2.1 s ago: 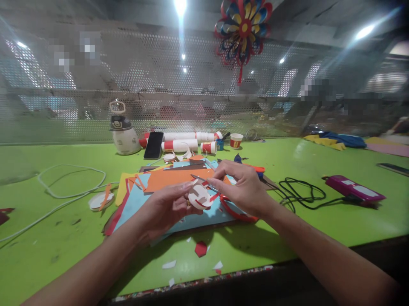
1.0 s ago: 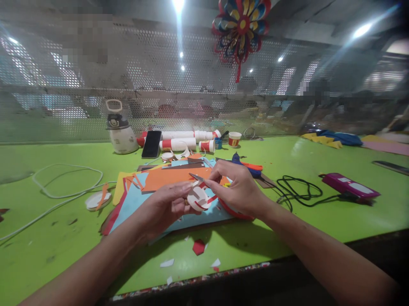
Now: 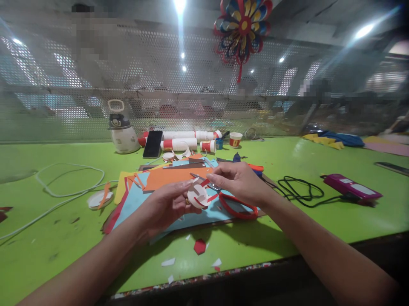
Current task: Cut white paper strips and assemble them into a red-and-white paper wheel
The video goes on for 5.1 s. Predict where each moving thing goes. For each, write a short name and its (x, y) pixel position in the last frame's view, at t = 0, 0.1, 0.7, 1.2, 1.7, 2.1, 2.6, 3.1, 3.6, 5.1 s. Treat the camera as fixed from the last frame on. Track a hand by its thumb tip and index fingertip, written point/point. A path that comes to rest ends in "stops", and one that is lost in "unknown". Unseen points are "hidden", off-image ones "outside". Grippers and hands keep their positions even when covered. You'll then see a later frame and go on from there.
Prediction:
white paper cup base with red strips: (198, 196) (198, 196) (198, 196) (191, 183) (190, 193) (194, 208) (196, 203) (199, 199) (199, 207) (198, 208)
left hand: (192, 184)/(203, 184) (192, 183)/(203, 184) (192, 184)/(205, 185) (182, 177)/(194, 169) (187, 176)/(200, 186) (198, 186)/(206, 201) (193, 179)/(204, 200) (200, 196)/(199, 185) (201, 194)/(200, 196) (203, 195)/(201, 196)
right hand: (210, 176)/(211, 185) (210, 176)/(210, 185) (209, 174)/(213, 184) (217, 159)/(214, 176) (210, 178)/(206, 174) (207, 197)/(200, 196) (203, 190)/(209, 201) (205, 189)/(210, 202) (206, 194)/(207, 205) (201, 188)/(205, 191)

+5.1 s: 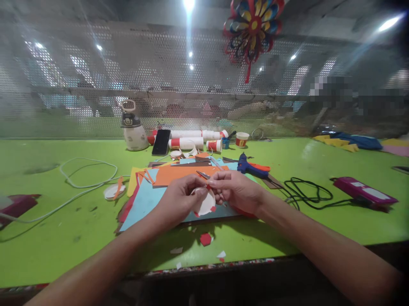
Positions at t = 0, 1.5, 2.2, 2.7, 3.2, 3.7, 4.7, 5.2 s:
white paper cup base with red strips: (205, 202) (204, 205) (202, 214) (204, 193) (202, 203) (203, 205) (197, 207) (196, 212)
left hand: (211, 190)/(208, 192) (212, 192)/(206, 181) (211, 208)/(211, 196) (208, 189)/(208, 181) (207, 190)/(204, 193) (208, 192)/(204, 194) (208, 194)/(202, 182) (208, 201)/(205, 183)
right hand: (209, 184)/(212, 187) (211, 178)/(212, 189) (201, 196)/(201, 200) (210, 179)/(213, 189) (206, 187)/(205, 195) (204, 188)/(206, 194) (205, 182)/(205, 188) (199, 196)/(201, 198)

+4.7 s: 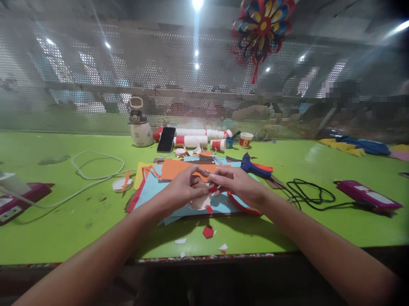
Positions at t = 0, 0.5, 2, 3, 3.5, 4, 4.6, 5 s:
white paper cup base with red strips: (202, 201) (201, 206) (206, 190) (209, 193) (209, 193) (204, 196) (204, 182) (201, 185)
left hand: (212, 189)/(206, 178) (212, 196)/(209, 180) (209, 176)/(204, 178) (214, 180)/(209, 181) (213, 182)/(208, 181) (210, 186)/(204, 185) (206, 176)/(203, 172) (203, 173)/(199, 175)
right hand: (210, 178)/(210, 184) (204, 190)/(206, 193) (207, 178)/(206, 182) (210, 175)/(213, 180) (210, 177)/(209, 179) (206, 186)/(204, 179) (209, 179)/(210, 171) (206, 182)/(207, 172)

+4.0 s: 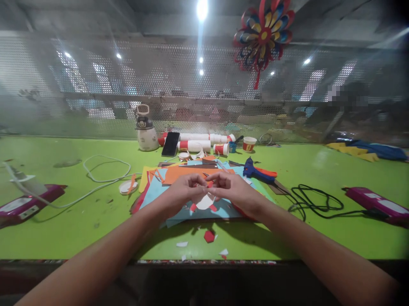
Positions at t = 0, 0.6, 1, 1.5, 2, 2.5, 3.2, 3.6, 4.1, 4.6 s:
white paper cup base with red strips: (205, 200) (206, 186) (203, 189) (208, 200) (209, 203) (211, 204) (211, 204) (208, 200) stops
left hand: (211, 190)/(206, 189) (207, 180)/(205, 176) (205, 177)/(201, 179) (212, 188)/(207, 191) (214, 191)/(211, 190) (215, 191)/(209, 186) (216, 191)/(209, 184) (212, 188)/(205, 182) (211, 190)/(207, 184) (204, 192)/(208, 189)
right hand: (207, 190)/(205, 183) (210, 183)/(212, 175) (207, 186)/(209, 176) (208, 185)/(210, 190) (209, 185)/(214, 188) (212, 190)/(210, 184) (212, 187)/(208, 183) (214, 178)/(213, 178) (210, 194)/(206, 185) (211, 193)/(207, 181)

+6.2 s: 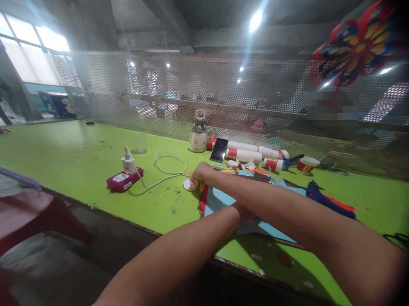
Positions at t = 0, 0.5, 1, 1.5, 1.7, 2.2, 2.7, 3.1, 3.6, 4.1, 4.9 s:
white paper cup base with red strips: hidden (274, 204) (279, 199) (283, 202) (283, 202) (285, 203) (286, 204) (286, 202) (278, 202) stops
orange paper strip: hidden (211, 161) (293, 197) (285, 198) (283, 198) (283, 200) (285, 200) (283, 199) (279, 199) stops

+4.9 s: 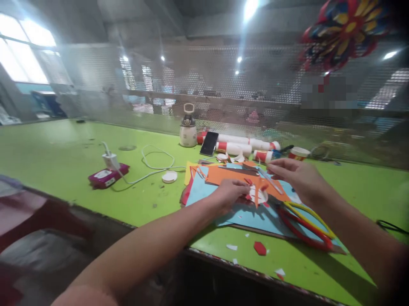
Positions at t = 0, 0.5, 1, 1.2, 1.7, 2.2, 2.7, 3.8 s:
white paper disc with red hexagon: (169, 177) (181, 167) (196, 154) (276, 166) (300, 206) (297, 206) (288, 193) (279, 190)
right hand: (265, 165)/(265, 167) (162, 183)/(163, 177) (198, 153)/(200, 159) (286, 163)/(286, 167) (326, 201)/(321, 202) (299, 211)/(299, 207) (289, 200)/(285, 188) (283, 202)/(276, 179)

